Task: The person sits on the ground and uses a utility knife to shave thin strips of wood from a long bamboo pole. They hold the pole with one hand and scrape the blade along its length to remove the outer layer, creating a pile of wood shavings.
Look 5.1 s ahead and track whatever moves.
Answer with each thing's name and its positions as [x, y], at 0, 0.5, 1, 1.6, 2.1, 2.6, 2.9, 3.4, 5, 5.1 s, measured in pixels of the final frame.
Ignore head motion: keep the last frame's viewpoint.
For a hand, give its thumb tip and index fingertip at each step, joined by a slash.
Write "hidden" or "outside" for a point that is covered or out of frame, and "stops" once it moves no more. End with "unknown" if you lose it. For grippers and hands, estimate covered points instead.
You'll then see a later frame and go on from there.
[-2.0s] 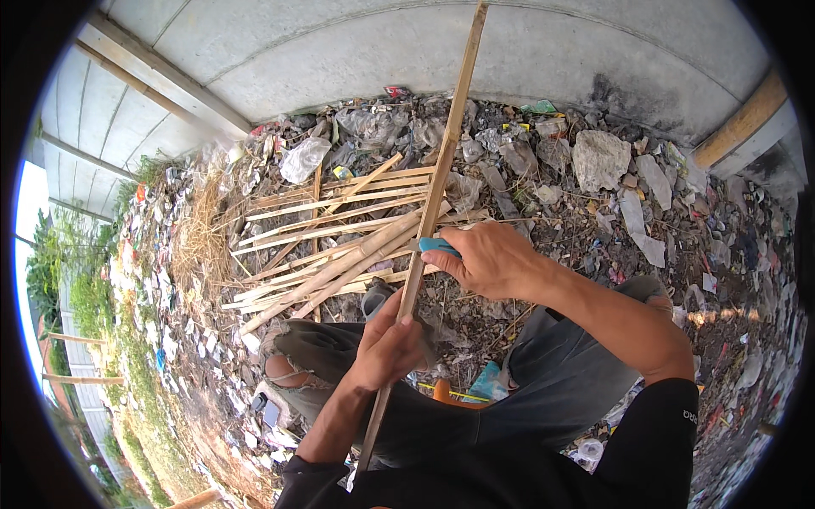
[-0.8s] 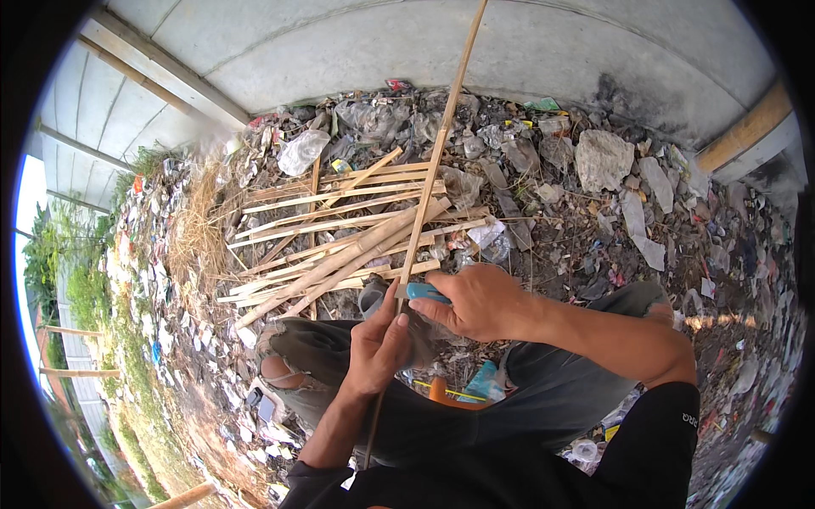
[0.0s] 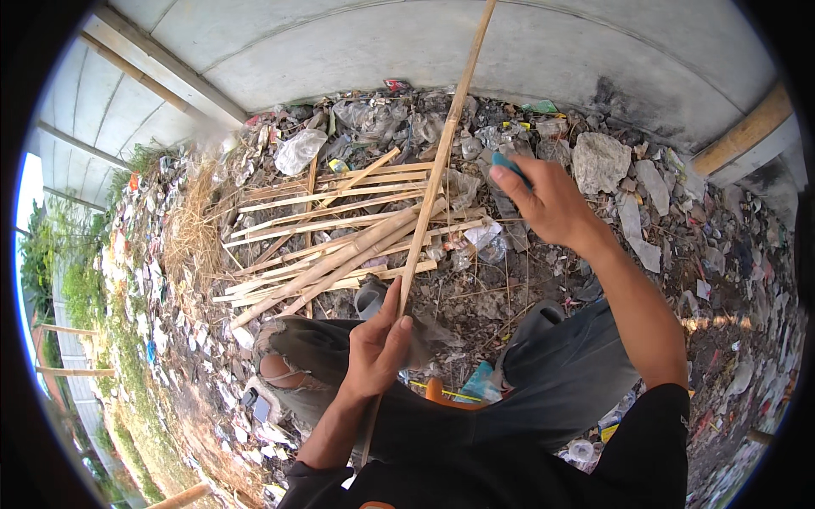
long bamboo strip: [424, 219] [424, 222] [449, 219] [445, 219] [448, 219] [461, 219] [458, 223] [460, 219] stops
blue utility knife: [507, 165] [448, 229] [496, 160] [482, 186] [494, 163] [514, 161] [491, 186] [493, 188] [517, 156] [549, 127]
left hand: [406, 321]/[397, 279] [406, 325]/[393, 287] [415, 329]/[405, 289] [409, 329]/[396, 290] [415, 331]/[403, 293] [410, 330]/[418, 295] [407, 326]/[425, 297] [420, 329]/[437, 299] [420, 331]/[421, 297] [422, 332]/[424, 297]
right hand: [501, 171]/[520, 191] [437, 250]/[464, 250] [483, 170]/[508, 188] [465, 208]/[484, 220] [479, 169]/[500, 185] [485, 172]/[497, 182] [457, 201]/[468, 222] [450, 214]/[460, 224] [497, 158]/[518, 156] [512, 135]/[530, 116]

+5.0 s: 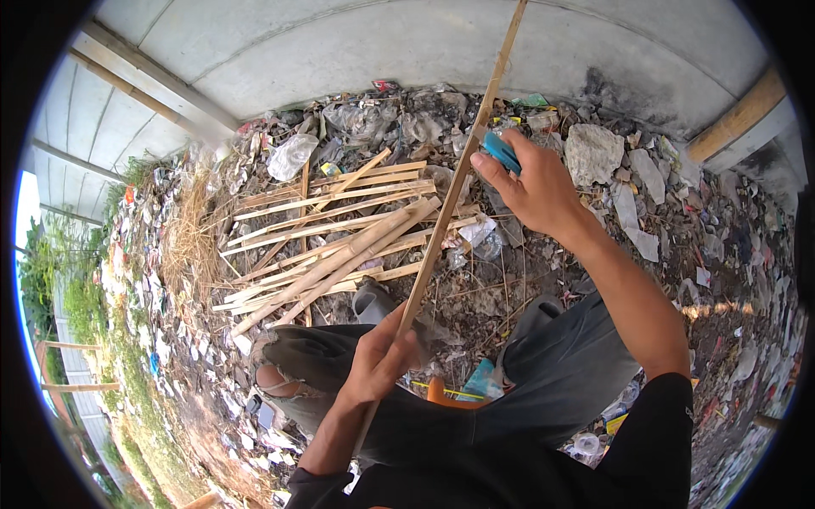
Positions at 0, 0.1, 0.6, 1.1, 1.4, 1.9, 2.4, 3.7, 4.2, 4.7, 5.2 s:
long bamboo strip: [444, 219] [450, 216] [480, 222] [481, 222] [468, 220] [413, 224] [444, 218] [436, 219] [417, 217] [435, 210] [462, 206]
blue utility knife: [500, 151] [531, 120] [561, 92] [577, 82] [606, 74] [417, 291] [483, 148] [450, 226] [427, 254] [443, 248] [514, 138]
left hand: [413, 334]/[412, 300] [415, 335]/[415, 300] [427, 347]/[428, 312] [429, 346]/[428, 311] [421, 342]/[424, 308] [398, 325]/[406, 295] [412, 340]/[421, 307] [412, 332]/[423, 301] [402, 321]/[411, 300] [409, 332]/[424, 307] [418, 341]/[429, 314]
right hand: [479, 156]/[502, 152] [493, 131]/[512, 110] [532, 89]/[539, 90] [541, 90]/[555, 94] [575, 66]/[582, 84] [410, 303]/[432, 292] [470, 155]/[492, 177] [425, 239]/[458, 243] [415, 264]/[444, 260] [425, 261]/[447, 250] [473, 145]/[483, 170]

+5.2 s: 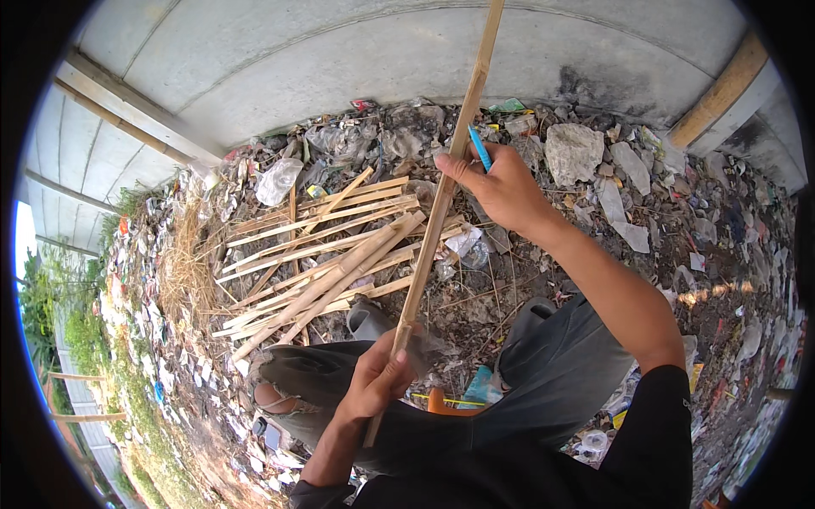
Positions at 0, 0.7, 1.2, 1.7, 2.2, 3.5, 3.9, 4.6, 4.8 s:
long bamboo strip: [436, 220] [446, 218] [406, 237] [336, 255] [368, 241] [404, 240] [405, 237] [432, 234] [441, 233]
blue utility knife: [480, 149] [507, 130] [439, 219] [411, 273] [412, 275] [456, 154] [451, 157] [480, 155] [513, 113]
left hand: [405, 353]/[416, 326] [405, 352]/[402, 312] [391, 331]/[401, 299] [349, 295]/[321, 265] [368, 292]/[373, 270] [397, 315]/[388, 280] [390, 311]/[396, 278] [406, 326]/[402, 291] [411, 331]/[403, 295]
right hand: [439, 160]/[454, 183] [463, 134]/[474, 162] [404, 238]/[421, 243] [399, 289]/[426, 278] [401, 294]/[420, 272] [440, 165]/[465, 162] [436, 175]/[468, 166] [459, 158]/[458, 150] [477, 116]/[476, 125]

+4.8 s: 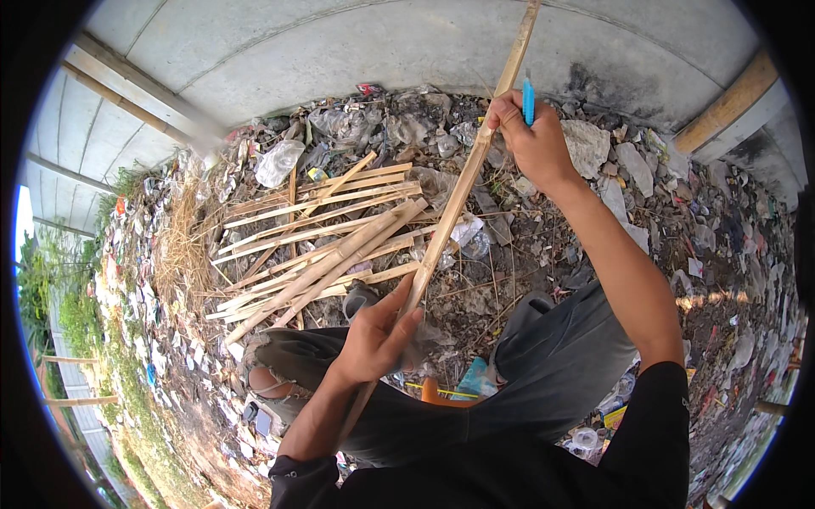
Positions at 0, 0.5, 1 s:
long bamboo strip: [450, 219] [442, 217] [406, 222]
blue utility knife: [528, 103] [517, 124] [442, 201]
left hand: [414, 318]/[406, 281] [415, 314]/[403, 272] [400, 304]/[378, 264]
right hand: [492, 103]/[490, 113] [484, 130]/[482, 142] [431, 209]/[450, 205]

